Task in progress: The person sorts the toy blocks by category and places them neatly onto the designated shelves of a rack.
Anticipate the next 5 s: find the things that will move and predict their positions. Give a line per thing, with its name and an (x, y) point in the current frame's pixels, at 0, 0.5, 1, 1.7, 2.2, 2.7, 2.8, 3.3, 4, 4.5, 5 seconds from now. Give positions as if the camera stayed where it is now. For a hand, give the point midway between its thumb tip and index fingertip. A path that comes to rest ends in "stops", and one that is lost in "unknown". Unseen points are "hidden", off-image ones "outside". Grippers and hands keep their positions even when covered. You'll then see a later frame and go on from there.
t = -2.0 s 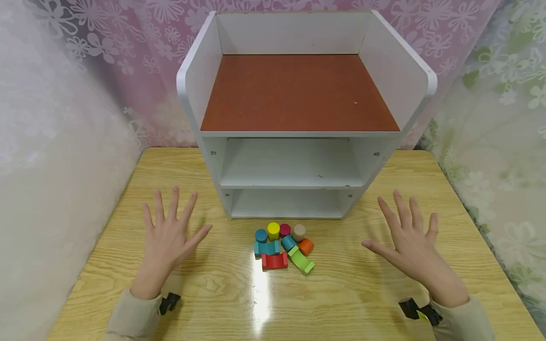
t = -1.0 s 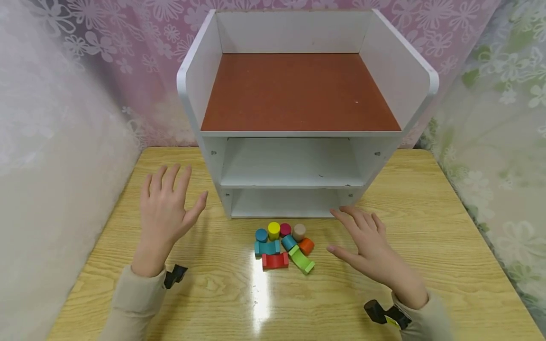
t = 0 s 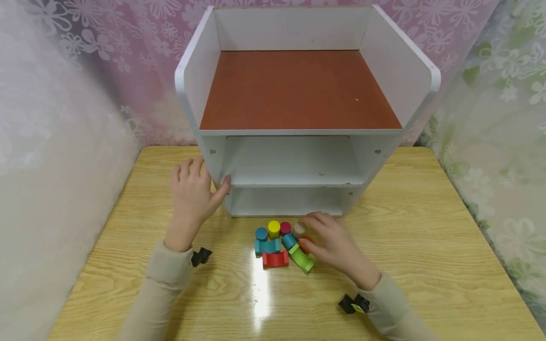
natural wood cylinder block: (299, 230) (299, 230) (299, 230) (300, 226) (303, 215) (303, 201) (301, 196) (295, 156) (282, 96) stops
right hand: (305, 231) (303, 232) (302, 228) (304, 223) (309, 214) (307, 199) (306, 194) (300, 151) (287, 85) (285, 86) (283, 77)

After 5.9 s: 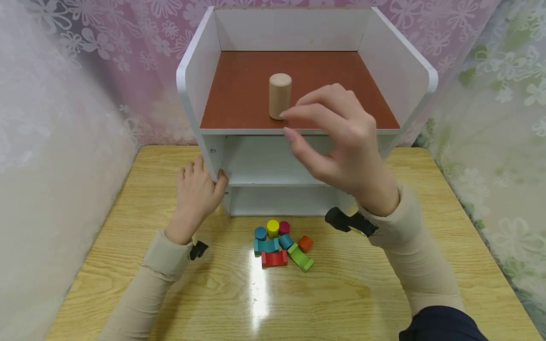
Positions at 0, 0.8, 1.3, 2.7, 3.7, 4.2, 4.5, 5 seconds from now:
yellow cylinder block: (273, 228) (273, 228) (273, 228) (276, 228) (278, 224) (284, 218) (288, 213) (299, 199)
right hand: (292, 126) (284, 209) (279, 222) (278, 227) (280, 222) (285, 216) (289, 211) (299, 195)

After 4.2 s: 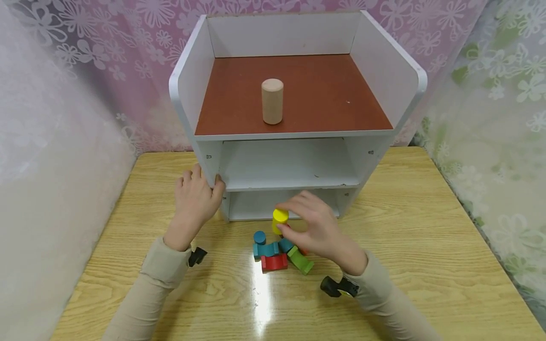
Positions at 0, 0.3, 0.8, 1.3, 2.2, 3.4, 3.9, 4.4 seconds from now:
yellow cylinder block: (280, 221) (283, 216) (293, 202) (302, 174) (316, 104) stops
right hand: (282, 219) (285, 214) (294, 198) (303, 167) (322, 92) (329, 85) (323, 124) (306, 171)

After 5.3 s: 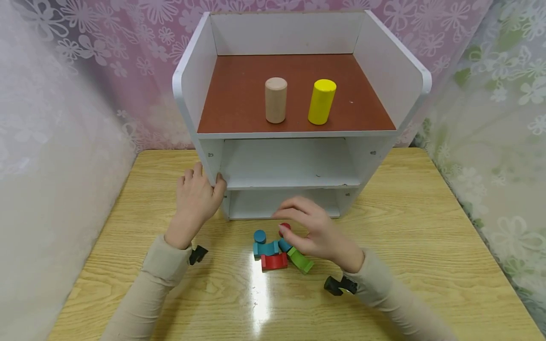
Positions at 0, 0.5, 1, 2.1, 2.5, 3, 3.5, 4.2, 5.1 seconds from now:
teal arch block: (266, 249) (266, 249) (266, 249) (265, 250) (265, 250) (266, 248) (265, 246) (265, 235) (259, 188)
right hand: (282, 224) (274, 240) (276, 244) (267, 251) (267, 253) (268, 247) (269, 239) (272, 228) (264, 186)

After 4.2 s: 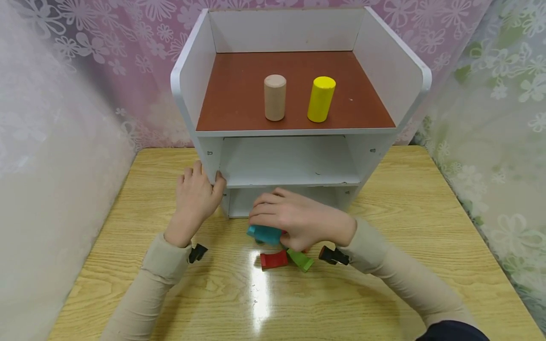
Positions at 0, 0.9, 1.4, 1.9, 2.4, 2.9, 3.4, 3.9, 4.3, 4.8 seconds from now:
teal arch block: (264, 233) (258, 187) (255, 170) (253, 165) stops
right hand: (272, 226) (264, 185) (259, 169) (257, 164) (256, 165) (257, 163) (265, 175) (279, 199) (290, 218) (299, 240)

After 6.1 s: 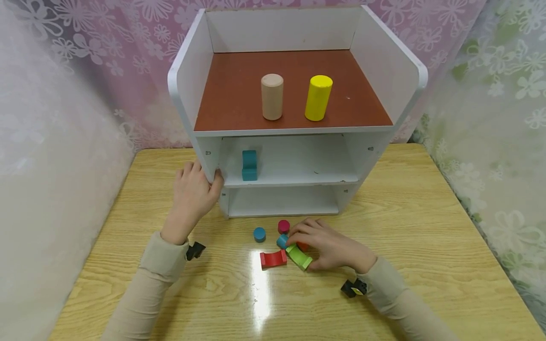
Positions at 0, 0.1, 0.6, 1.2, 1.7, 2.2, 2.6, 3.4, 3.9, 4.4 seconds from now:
lime green arch block: (299, 258) (299, 257) (299, 257) (299, 258) (298, 255) (297, 250) (294, 245) (287, 214) (287, 177) (288, 164)
right hand: (302, 257) (303, 257) (303, 258) (303, 257) (300, 254) (299, 249) (297, 243) (290, 213) (291, 178) (291, 165)

